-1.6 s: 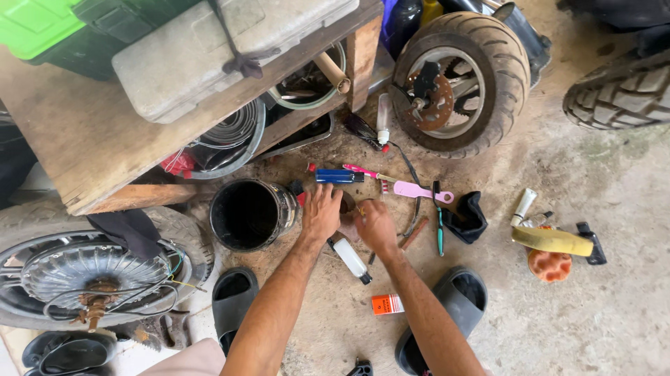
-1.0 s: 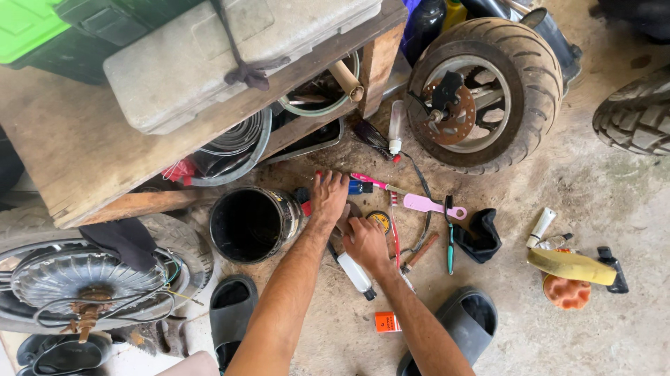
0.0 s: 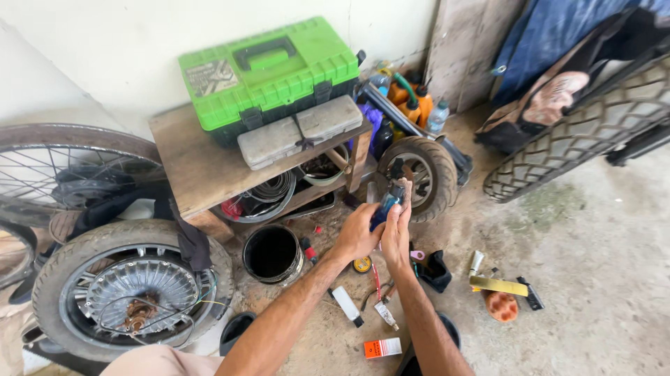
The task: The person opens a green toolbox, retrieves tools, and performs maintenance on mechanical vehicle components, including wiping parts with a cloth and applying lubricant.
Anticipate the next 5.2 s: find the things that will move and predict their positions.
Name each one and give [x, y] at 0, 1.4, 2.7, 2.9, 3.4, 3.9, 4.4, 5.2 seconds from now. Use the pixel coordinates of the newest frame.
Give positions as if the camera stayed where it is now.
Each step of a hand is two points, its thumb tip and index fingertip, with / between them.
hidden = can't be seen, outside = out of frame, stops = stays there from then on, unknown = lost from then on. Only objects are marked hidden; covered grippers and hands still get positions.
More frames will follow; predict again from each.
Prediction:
blue bottle with black cap: [387, 207] [460, 292] [502, 286] [496, 302] [449, 316] [414, 299] [385, 228] [327, 216]
brown wiping rag: [403, 191] [491, 241] [548, 252] [537, 251] [479, 294] [460, 276] [403, 253] [360, 265]
left hand: [384, 223]/[378, 205] [447, 260]/[463, 278] [496, 253]/[504, 260] [500, 256]/[504, 271] [473, 314]/[457, 312] [427, 283]/[436, 298] [396, 232]/[395, 230] [342, 219]/[323, 201]
right hand: [398, 206]/[405, 190] [512, 235]/[498, 206] [556, 259]/[539, 235] [567, 244]/[534, 236] [482, 240]/[474, 273] [449, 230]/[431, 252] [411, 243]/[400, 227] [361, 229]/[349, 250]

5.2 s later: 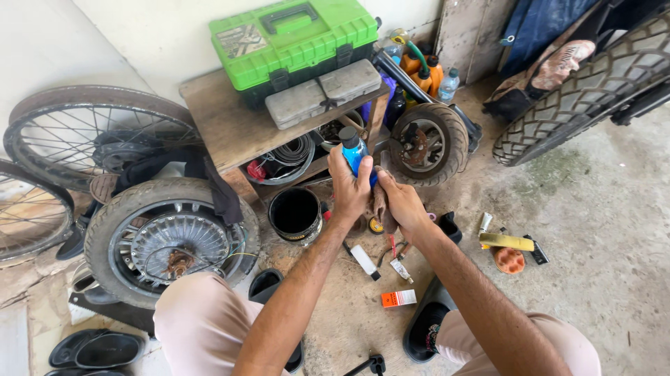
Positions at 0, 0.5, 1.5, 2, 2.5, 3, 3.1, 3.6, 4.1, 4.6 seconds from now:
blue bottle with black cap: [355, 156] [300, 174] hidden hidden hidden hidden hidden hidden hidden hidden
brown wiping rag: [382, 205] [355, 198] [360, 211] [362, 212] [372, 205] [395, 200] [397, 200] [401, 199] [409, 181] [424, 141]
clear spray bottle with white top: [382, 165] [382, 165] [382, 165] [382, 165] [382, 165] [382, 165] [382, 165] [379, 165] [380, 170] [413, 150]
left hand: [368, 158]/[350, 145] [309, 173]/[301, 168] [306, 208]/[298, 202] [306, 208]/[297, 202] [316, 180]/[311, 179] [363, 190]/[364, 185] [370, 187]/[370, 178] [389, 177]/[375, 175] [378, 174]/[369, 173] [421, 157]/[411, 153]
right hand: [383, 172]/[371, 193] [348, 183]/[352, 200] [353, 202]/[356, 211] [354, 204]/[357, 212] [369, 204]/[374, 203] [396, 203]/[400, 195] [397, 203]/[400, 196] [401, 203]/[404, 198] [408, 186]/[410, 172] [421, 178]/[425, 139]

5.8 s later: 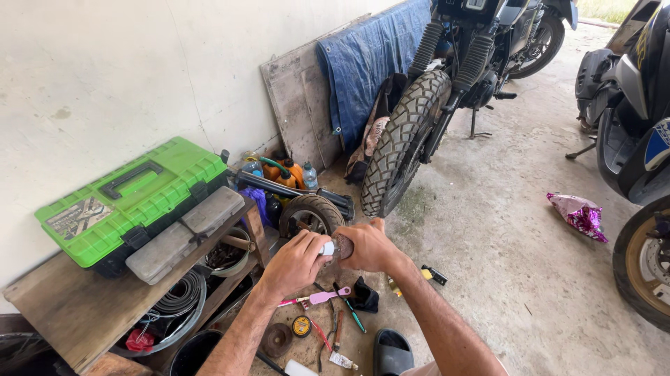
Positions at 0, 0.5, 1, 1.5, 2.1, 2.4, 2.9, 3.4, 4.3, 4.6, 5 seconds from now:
brown wiping rag: [344, 247] [349, 225] [352, 221] [359, 216] [320, 247] [300, 239] [262, 254] [225, 284] [243, 293] [239, 301] [244, 301]
clear spray bottle with white top: [331, 249] [332, 230] [333, 228] [315, 201] [288, 233] [263, 255] [224, 284] [193, 343] hidden hidden hidden
left hand: [330, 261]/[328, 242] [330, 227]/[324, 230] [317, 222]/[320, 248] [298, 218]/[315, 235] [283, 244]/[269, 242] [259, 258]/[249, 245] [226, 288]/[216, 274] [192, 351]/[189, 334] [203, 362]/[199, 345] [205, 360]/[206, 361] [204, 353]/[203, 354]
right hand: [339, 265]/[336, 239] [343, 236]/[342, 210] [347, 236]/[345, 204] [355, 199]/[352, 197] [318, 216]/[311, 223] [299, 215]/[297, 220] [259, 230]/[259, 236] [215, 271]/[223, 273] [229, 292]/[239, 295] [228, 301]/[241, 298] [232, 303]/[247, 294]

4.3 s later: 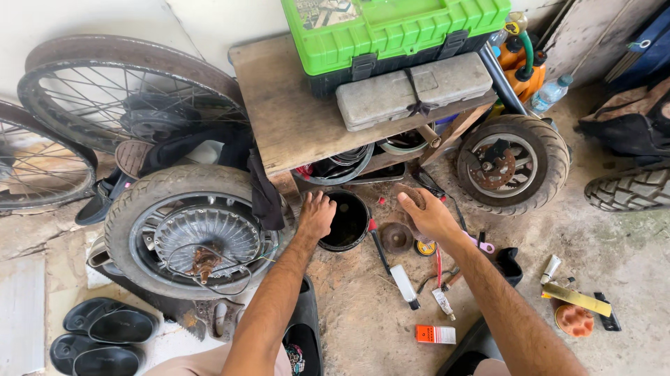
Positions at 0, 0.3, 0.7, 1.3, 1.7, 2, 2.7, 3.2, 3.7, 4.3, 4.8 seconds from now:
brown wiping rag: [411, 205] [401, 208] [402, 209] [401, 209] [392, 212] [382, 225] [338, 231] [252, 220] [218, 231] [201, 237] [181, 243]
dark grey cloth: [266, 200] [266, 200] [266, 200] [266, 200] [266, 200] [266, 200] [192, 166] [123, 208] [95, 236] [128, 209] [148, 196]
left hand: [326, 222]/[330, 206] [326, 218]/[326, 219] [328, 212]/[327, 212] [333, 210]/[332, 206] [275, 220]/[280, 197] [275, 212]/[276, 207] [241, 200]/[221, 205] [140, 206]/[119, 205] [30, 223]/[38, 223] [27, 225]/[126, 161] outside/[39, 158]
right hand: [400, 196]/[402, 201] [393, 204]/[401, 204] [394, 206]/[406, 202] [390, 206]/[397, 208] [382, 208]/[388, 206] [373, 216]/[378, 211] [333, 212]/[325, 208] [249, 192]/[241, 198] [187, 192]/[185, 197] [160, 227]/[129, 192] [169, 219]/[153, 171]

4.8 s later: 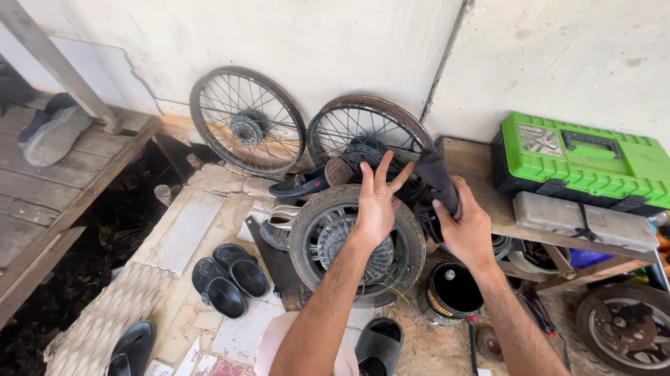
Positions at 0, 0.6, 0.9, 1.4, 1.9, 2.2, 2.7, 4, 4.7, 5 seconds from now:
brown wiping rag: [431, 219] [437, 194] [455, 195] [459, 179] [474, 192] [490, 207] [533, 274] outside outside outside
dark grey cloth: [437, 188] [417, 200] [429, 203] [431, 185] [410, 196] [410, 196] [410, 196] hidden hidden hidden
left hand: [360, 163]/[390, 150] [377, 172]/[401, 160] [381, 167]/[404, 165] [405, 183]/[408, 186] [410, 192]/[416, 198] [428, 201]/[429, 206] [477, 235]/[472, 240] outside outside outside
right hand: [435, 204]/[447, 178] [434, 228]/[421, 192] [448, 225]/[441, 195] [437, 204]/[449, 184] [457, 211]/[464, 194] [481, 230]/[480, 209] [541, 291]/[543, 262] outside outside outside

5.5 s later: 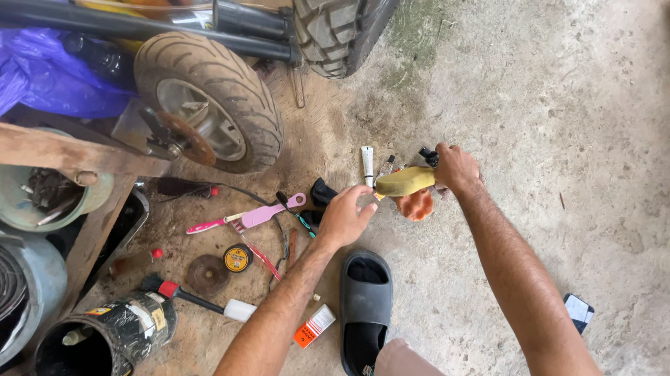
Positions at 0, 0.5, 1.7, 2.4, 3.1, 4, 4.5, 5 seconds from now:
brown wiping rag: [444, 188] [438, 182] [317, 327] outside outside outside outside outside
small black spray bottle: [431, 158] [432, 154] [259, 326] outside outside hidden outside outside
yellow sponge: [404, 182] [403, 183] [384, 275] stops
left hand: [375, 206]/[370, 188] [381, 211]/[372, 185] [271, 283]/[289, 254] outside outside outside outside outside
right hand: [438, 173]/[438, 151] [436, 168]/[441, 156] [280, 331]/[290, 267] outside outside outside outside outside

